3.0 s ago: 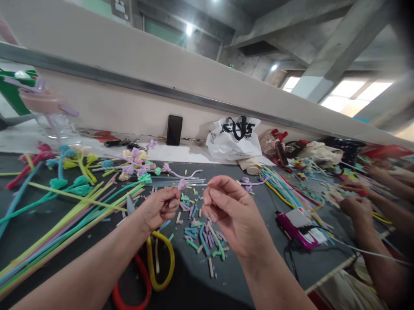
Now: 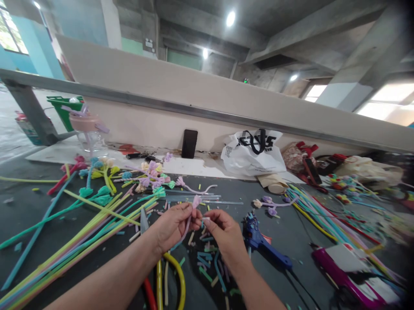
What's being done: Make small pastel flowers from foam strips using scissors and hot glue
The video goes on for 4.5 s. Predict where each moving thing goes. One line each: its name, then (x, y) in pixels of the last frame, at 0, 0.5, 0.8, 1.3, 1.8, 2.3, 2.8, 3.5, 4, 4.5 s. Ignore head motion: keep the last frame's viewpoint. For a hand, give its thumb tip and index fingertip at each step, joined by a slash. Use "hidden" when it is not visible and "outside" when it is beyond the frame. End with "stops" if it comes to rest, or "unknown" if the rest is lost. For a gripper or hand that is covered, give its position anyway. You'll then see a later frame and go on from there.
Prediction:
lilac foam flower with stem: (196, 203) (203, 214) (205, 217) (205, 218) (205, 218) (206, 218) (207, 220) stops
short mint green foam piece: (202, 223) (209, 212) hidden hidden hidden hidden hidden hidden hidden hidden
left hand: (196, 209)/(197, 214) (204, 217)/(205, 226) (204, 219)/(205, 230) (206, 220)/(203, 232) (206, 220)/(202, 231) (208, 221)/(202, 234) (206, 226)/(200, 238) (209, 228)/(204, 241) (213, 229)/(204, 242) (210, 225)/(201, 237)
right hand: (205, 219)/(206, 221) (212, 217)/(211, 220) (211, 218)/(209, 221) (211, 217)/(210, 221) (211, 218)/(212, 221) (211, 218)/(212, 223) (211, 219)/(211, 224) (216, 215)/(209, 212) (213, 217)/(208, 220) (213, 215)/(209, 217)

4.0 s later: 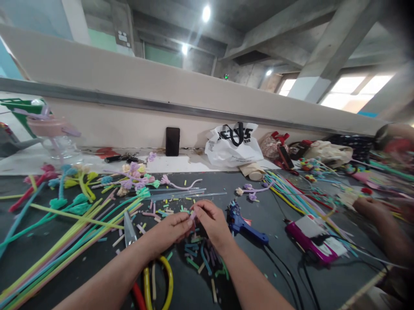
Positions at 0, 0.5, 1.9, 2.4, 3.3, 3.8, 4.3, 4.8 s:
lilac foam flower with stem: (193, 215) (191, 214) (173, 196) (171, 193) (187, 208) (188, 210) (185, 203) (187, 205)
short pale lilac foam piece: hidden hidden hidden hidden (192, 211) (190, 214) (192, 213) (188, 222)
left hand: (195, 219)/(188, 232) (193, 216)/(186, 228) (176, 202)/(175, 208) (173, 199)/(173, 205) (185, 212)/(186, 223) (187, 213)/(188, 225) (186, 208)/(186, 218) (187, 209)/(182, 224)
right hand: (196, 208)/(192, 211) (196, 206)/(192, 209) (208, 223)/(204, 226) (198, 218)/(196, 220) (195, 210)/(196, 211) (194, 212)/(194, 217) (194, 211)/(196, 214) (188, 213)/(190, 216)

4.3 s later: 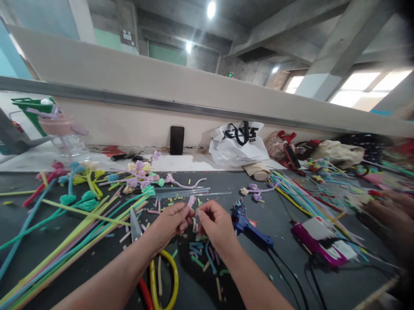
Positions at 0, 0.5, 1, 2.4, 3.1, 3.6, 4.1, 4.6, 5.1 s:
lilac foam flower with stem: (191, 202) (192, 204) (190, 202) (190, 205) (185, 198) (187, 202) (187, 200) (176, 184) (148, 179)
short pale lilac foam piece: (197, 213) (194, 222) (202, 218) hidden hidden hidden hidden hidden hidden
left hand: (191, 207)/(192, 217) (193, 209)/(188, 223) (190, 207)/(191, 217) (189, 209)/(191, 219) (183, 207)/(181, 214) (185, 208)/(187, 216) (185, 209)/(186, 215) (174, 192)/(175, 199) (148, 184)/(147, 186)
right hand: (199, 211)/(202, 214) (194, 212)/(195, 216) (203, 208)/(205, 208) (206, 205)/(206, 202) (242, 187)/(238, 197) (232, 268)/(223, 265) (237, 250)/(231, 249) (189, 229)/(182, 228) (169, 216)/(168, 215)

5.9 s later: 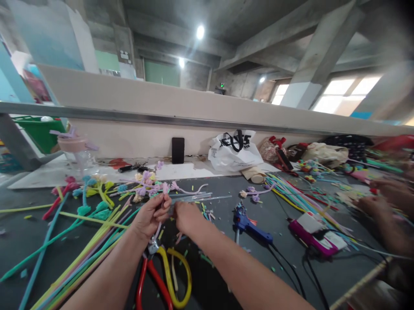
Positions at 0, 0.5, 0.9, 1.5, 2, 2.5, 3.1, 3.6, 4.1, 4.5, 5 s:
lilac foam flower with stem: (166, 189) (188, 196) (185, 195) (218, 218) (212, 213) (208, 210) (202, 205) (203, 209) stops
short pale lilac foam piece: hidden hidden (191, 222) (226, 215) hidden hidden (208, 207) (205, 207) hidden hidden hidden
left hand: (166, 195)/(167, 200) (186, 202)/(190, 208) (184, 203)/(186, 209) (212, 224)/(212, 237) (212, 214)/(210, 231) (206, 214)/(205, 224) (202, 211)/(202, 219) (202, 212)/(204, 220) (204, 216)/(206, 224) stops
right hand: (175, 216)/(174, 215) (192, 220)/(197, 210) (193, 219)/(196, 217) (227, 225)/(210, 209) (212, 212)/(211, 213) (212, 207)/(209, 207) (211, 203)/(213, 203) (207, 206)/(206, 206) (207, 207)/(206, 208) (206, 209)/(205, 208) (208, 205)/(206, 205)

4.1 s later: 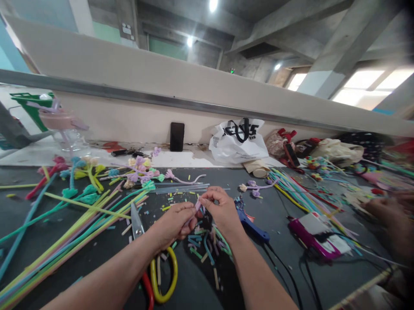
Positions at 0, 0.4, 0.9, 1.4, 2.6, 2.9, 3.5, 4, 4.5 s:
lilac foam flower with stem: (198, 204) (197, 206) (198, 204) (199, 207) (170, 183) (170, 185) stops
left hand: (197, 209)/(199, 217) (199, 206)/(198, 220) (199, 208)/(196, 219) (200, 209)/(198, 221) (167, 190)/(166, 193) (167, 191)/(167, 195) stops
right hand: (201, 199)/(200, 200) (201, 201)/(200, 200) (203, 198)/(201, 198) (199, 199)/(197, 202) (200, 207)/(194, 207) (182, 220)/(177, 221) (202, 201)/(201, 198) (207, 211)/(206, 210) (216, 207)/(212, 207)

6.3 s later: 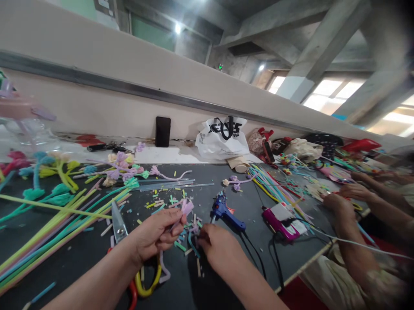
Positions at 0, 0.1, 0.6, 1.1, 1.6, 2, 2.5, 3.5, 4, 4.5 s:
right hand: (202, 239)/(201, 238) (201, 244)/(199, 245) (224, 241)/(219, 239) (211, 231)/(205, 229) (200, 228)/(195, 230) (198, 226)/(193, 226) (197, 227)/(191, 227) (213, 231)/(207, 235) (215, 242)/(208, 244) (204, 225)/(199, 228)

